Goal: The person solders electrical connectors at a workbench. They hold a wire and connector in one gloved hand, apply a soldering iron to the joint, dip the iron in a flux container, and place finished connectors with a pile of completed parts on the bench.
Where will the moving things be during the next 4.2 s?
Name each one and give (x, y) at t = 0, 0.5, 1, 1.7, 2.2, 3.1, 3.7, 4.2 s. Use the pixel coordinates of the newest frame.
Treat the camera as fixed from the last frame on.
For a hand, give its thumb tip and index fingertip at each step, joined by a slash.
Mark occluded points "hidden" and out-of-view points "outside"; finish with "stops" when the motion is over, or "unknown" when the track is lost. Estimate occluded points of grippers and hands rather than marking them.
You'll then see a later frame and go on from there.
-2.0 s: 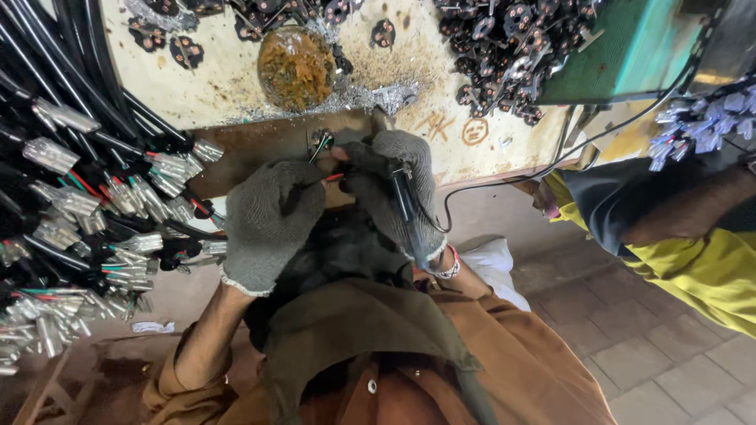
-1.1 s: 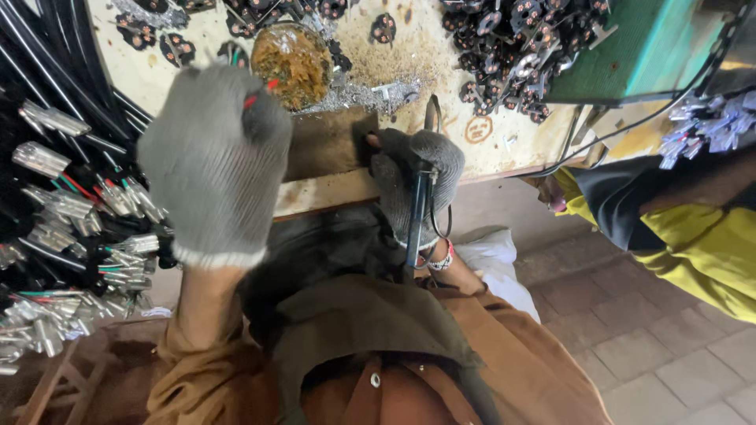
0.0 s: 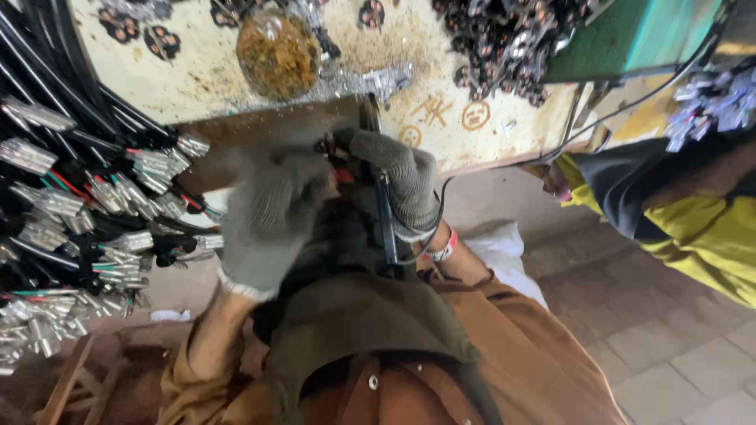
blue-handled soldering iron: (383, 195) (381, 189) (396, 208) (393, 223) (397, 211) (396, 217) (438, 115) (394, 182)
black cable with red and green wires: (321, 168) (318, 157) (319, 157) (321, 163) (319, 156) (319, 162) (295, 163) (300, 159)
round black connector with copper contacts: (327, 144) (328, 142) (328, 146) (329, 150) (329, 145) (328, 152) (306, 151) (309, 146)
left hand: (318, 177)/(318, 165) (319, 160)/(312, 155) (323, 160)/(315, 156) (331, 176)/(322, 163) (326, 170)/(315, 167) (328, 178)/(319, 166) (303, 172)/(299, 162) (312, 170)/(296, 165)
right hand: (334, 168)/(355, 141) (327, 163)/(350, 131) (365, 193)/(372, 181) (357, 220)/(363, 193) (361, 200)/(367, 184) (369, 194)/(373, 193) (392, 68)/(411, 69) (356, 160)/(359, 144)

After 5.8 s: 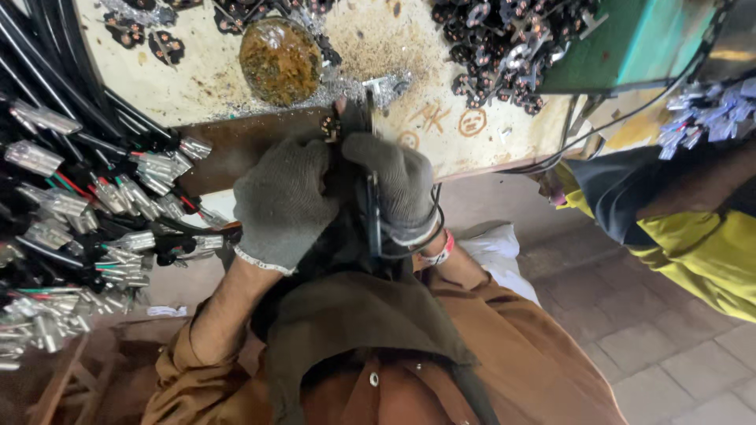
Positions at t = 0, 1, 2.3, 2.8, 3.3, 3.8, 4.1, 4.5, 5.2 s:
blue-handled soldering iron: (371, 187) (424, 159) (402, 194) (405, 199) (405, 199) (410, 199) (398, 178) (388, 186) (395, 211)
round black connector with copper contacts: hidden hidden (331, 122) (331, 122) (331, 122) (331, 122) (331, 122) (334, 136) (320, 142)
black cable with red and green wires: hidden hidden (320, 183) (312, 188) (326, 198) (330, 196) (276, 126) (293, 171) (309, 156)
left hand: (338, 184)/(323, 166) (333, 23)/outside (306, 200)/(305, 187) (303, 198)/(297, 181) (312, 211)/(314, 197) (327, 201)/(322, 197) (272, 129)/(263, 123) (290, 167)/(280, 161) (308, 162)/(304, 152)
right hand: (368, 158)/(364, 145) (404, 140)/(421, 121) (345, 183)/(350, 169) (334, 193)/(355, 172) (329, 209)/(348, 183) (348, 183)/(365, 163) (355, 144)/(370, 121) (342, 153)/(369, 135) (367, 196)/(372, 178)

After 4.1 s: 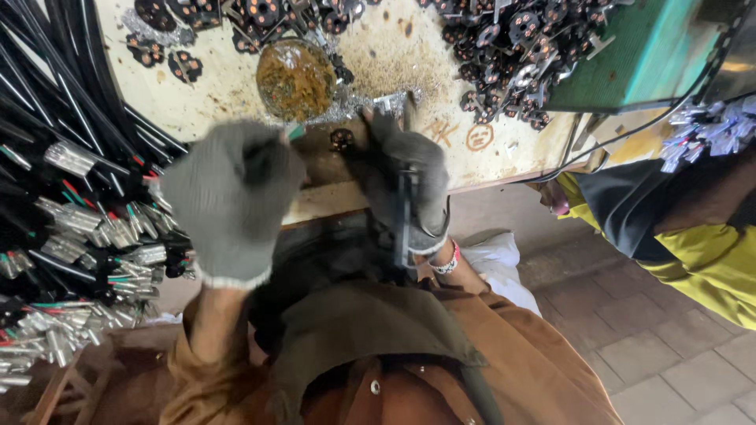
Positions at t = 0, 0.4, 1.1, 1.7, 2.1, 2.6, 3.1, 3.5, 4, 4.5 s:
blue-handled soldering iron: (405, 191) (396, 200) (401, 223) (389, 225) (397, 216) (390, 225) (396, 216) (394, 222) (451, 201) (419, 192)
round black connector with copper contacts: (341, 141) (344, 152) (329, 156) (329, 156) (329, 151) (334, 159) (330, 154) (331, 157) (330, 156) (338, 164)
black cable with red and green wires: (287, 142) (303, 185) (317, 169) (320, 168) (320, 161) (324, 169) (320, 165) (322, 169) (321, 168) (327, 175)
left hand: (283, 144)/(275, 138) (300, 181)/(290, 175) (317, 175)/(313, 165) (333, 177)/(322, 167) (325, 167)/(316, 169) (328, 173)/(320, 170) (327, 167)/(319, 167) (328, 175)/(320, 171) (327, 166)/(317, 171) (339, 178)/(326, 175)
right hand: (363, 157)/(379, 136) (351, 167)/(378, 150) (374, 208)/(379, 190) (357, 217)/(361, 195) (361, 202)/(372, 182) (358, 214)/(362, 195) (362, 207)/(373, 184) (364, 208)/(368, 191) (431, 176)/(418, 166) (389, 174)/(396, 155)

